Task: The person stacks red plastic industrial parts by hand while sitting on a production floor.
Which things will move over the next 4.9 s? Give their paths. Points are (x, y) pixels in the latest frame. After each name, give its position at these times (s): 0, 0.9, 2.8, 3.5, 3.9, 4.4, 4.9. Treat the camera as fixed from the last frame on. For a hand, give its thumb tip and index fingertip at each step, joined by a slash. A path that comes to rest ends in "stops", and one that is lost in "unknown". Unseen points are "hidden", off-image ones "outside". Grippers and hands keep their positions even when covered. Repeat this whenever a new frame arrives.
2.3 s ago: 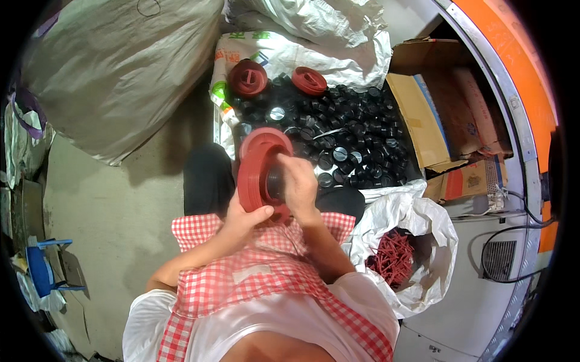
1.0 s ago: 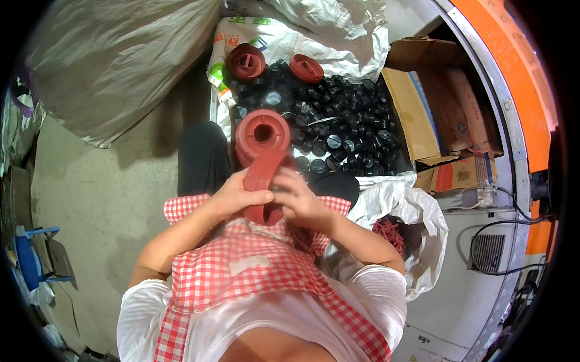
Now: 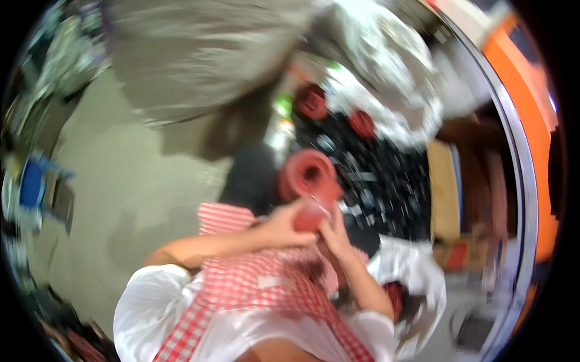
red round plastic lid: (316, 208) (302, 207) (289, 213) (379, 198) (357, 218) (344, 199) (344, 199)
black plastic cap: hidden hidden hidden hidden (356, 221) (343, 201) (343, 201)
left hand: (315, 236)/(318, 209) (315, 224)/(319, 185) (308, 225)/(306, 180) (279, 177)/(274, 151) (268, 184)/(263, 158) (266, 173)/(263, 149) (266, 172)/(262, 150)
right hand: (319, 219)/(329, 201) (321, 204)/(326, 184) (293, 210)/(312, 171) (371, 196)/(387, 192) (342, 218)/(359, 206) (360, 192)/(363, 196) (346, 199)/(348, 204)

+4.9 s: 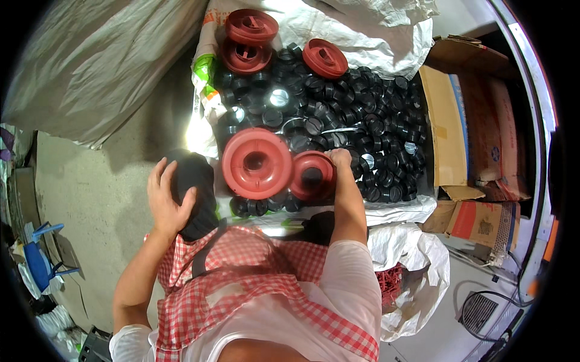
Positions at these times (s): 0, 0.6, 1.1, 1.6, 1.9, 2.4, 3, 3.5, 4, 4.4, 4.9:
thin white plastic strips: (338, 131) (343, 131) (362, 106) (337, 143) (337, 144) (354, 121) (291, 120) (322, 109) (316, 66) (185, 44) (160, 100)
right hand: (325, 151)/(330, 154) (344, 129)/(343, 131) (364, 111)/(361, 107) (329, 151)/(331, 156) (330, 152)/(331, 154) (353, 118)/(351, 119) (294, 123)/(297, 120) (315, 114)/(317, 118) (328, 51)/(325, 62) (176, 34)/(180, 43) (147, 107)/(154, 109)

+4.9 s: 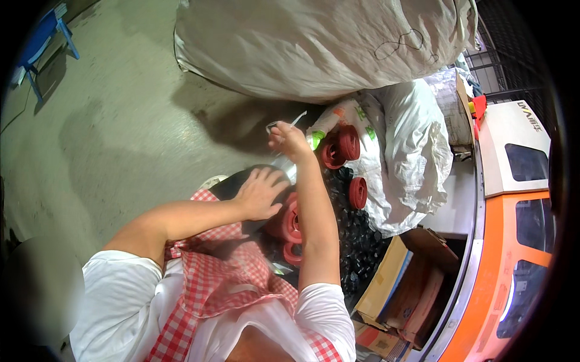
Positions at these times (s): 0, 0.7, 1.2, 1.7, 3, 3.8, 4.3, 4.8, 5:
red round plastic lid: (292, 220) (292, 220) (292, 220) (300, 217) (262, 176) (263, 199) (278, 205) (280, 205) (277, 197)
black plastic cap: hidden hidden (330, 242) (311, 233) hidden (273, 225) hidden hidden hidden
left hand: (280, 205)/(287, 184) (279, 205)/(287, 182) (275, 201)/(285, 180) (277, 231)/(301, 227) (257, 213)/(259, 163) (264, 229)/(273, 207) (270, 246)/(281, 203) (272, 246)/(282, 201) (271, 232)/(274, 188)
right hand: (282, 121)/(279, 126) (318, 135)/(314, 134) (329, 236)/(328, 238) (314, 230)/(311, 229) (268, 242)/(276, 245) (263, 224)/(277, 213) (265, 230)/(291, 199) (277, 220)/(302, 192) (278, 222)/(317, 194)

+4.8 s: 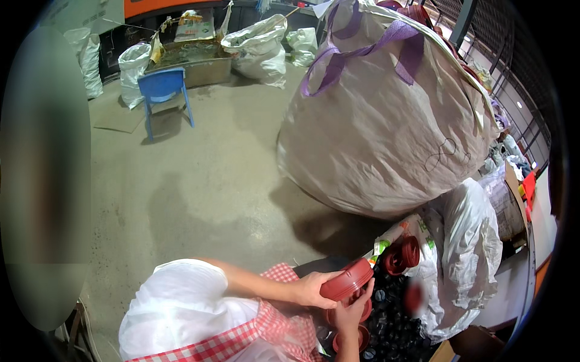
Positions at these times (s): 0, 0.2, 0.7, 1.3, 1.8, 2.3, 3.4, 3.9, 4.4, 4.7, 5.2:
red round plastic lid: (347, 280) (347, 271) (318, 228) (327, 251) (339, 265) (377, 340) (341, 343) stops
red round plastic lid: (362, 310) (362, 310) (362, 310) (362, 310) (362, 310) (363, 303) (368, 296) (368, 291) (347, 298) (352, 294) (348, 299)
black plastic cap: hidden hidden (321, 225) (333, 257) (346, 283) (380, 338) (361, 332) hidden hidden hidden hidden
left hand: (335, 304)/(350, 274) (338, 291)/(346, 264) (300, 210)/(313, 210) (320, 252)/(329, 241) (330, 288)/(339, 267) (345, 320)/(367, 299) (360, 316)/(376, 294) (354, 314)/(369, 287) (352, 311)/(363, 299) (338, 318)/(361, 285) (334, 319)/(355, 289)
right hand: (341, 293)/(365, 277) (343, 292)/(377, 275) (403, 250)/(395, 194) (329, 267)/(342, 243) (332, 285)/(357, 270) (367, 338)/(388, 337) (389, 320)/(393, 318) (370, 308)/(369, 298) (339, 321)/(348, 305) (349, 308)/(361, 294) (340, 313)/(357, 299)

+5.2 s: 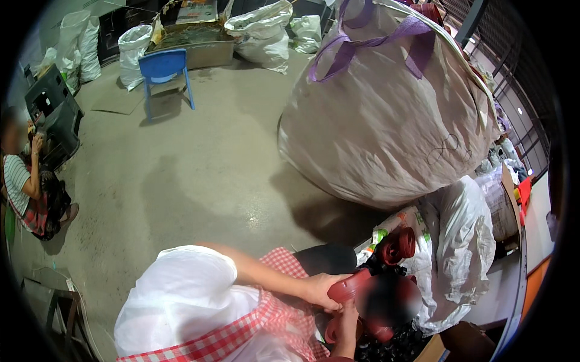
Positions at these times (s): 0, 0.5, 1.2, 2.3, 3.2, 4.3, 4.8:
red round plastic lid: (350, 286) (352, 286) (361, 310) (366, 307) stops
left hand: (336, 306)/(357, 276) (339, 306)/(357, 279) (336, 309)/(357, 273) (338, 285)/(353, 267) (335, 281)/(347, 262) (289, 239)/(299, 160) (282, 223)/(286, 147)
right hand: (341, 300)/(356, 286) (339, 301)/(350, 288) (348, 320)/(372, 317) (396, 350)/(393, 348) (409, 313)/(419, 282) (331, 258)/(364, 208) unknown

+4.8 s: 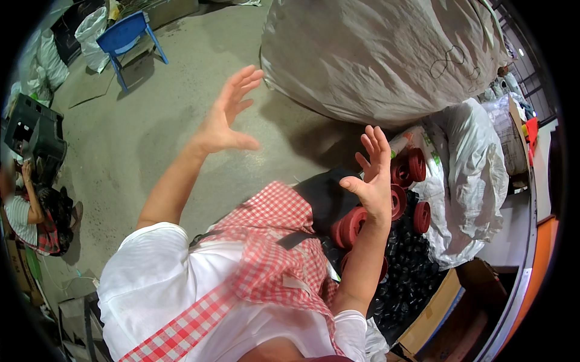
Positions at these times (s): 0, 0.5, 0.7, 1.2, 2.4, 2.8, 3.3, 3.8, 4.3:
left hand: (258, 154)/(251, 66) (214, 103)/(228, 54) (184, 93)/(214, 48) (196, 100)/(227, 53) (310, 43)/(282, 16) (266, 108)/(271, 116) outside (317, 215)/(311, 182) (318, 213)/(311, 182)

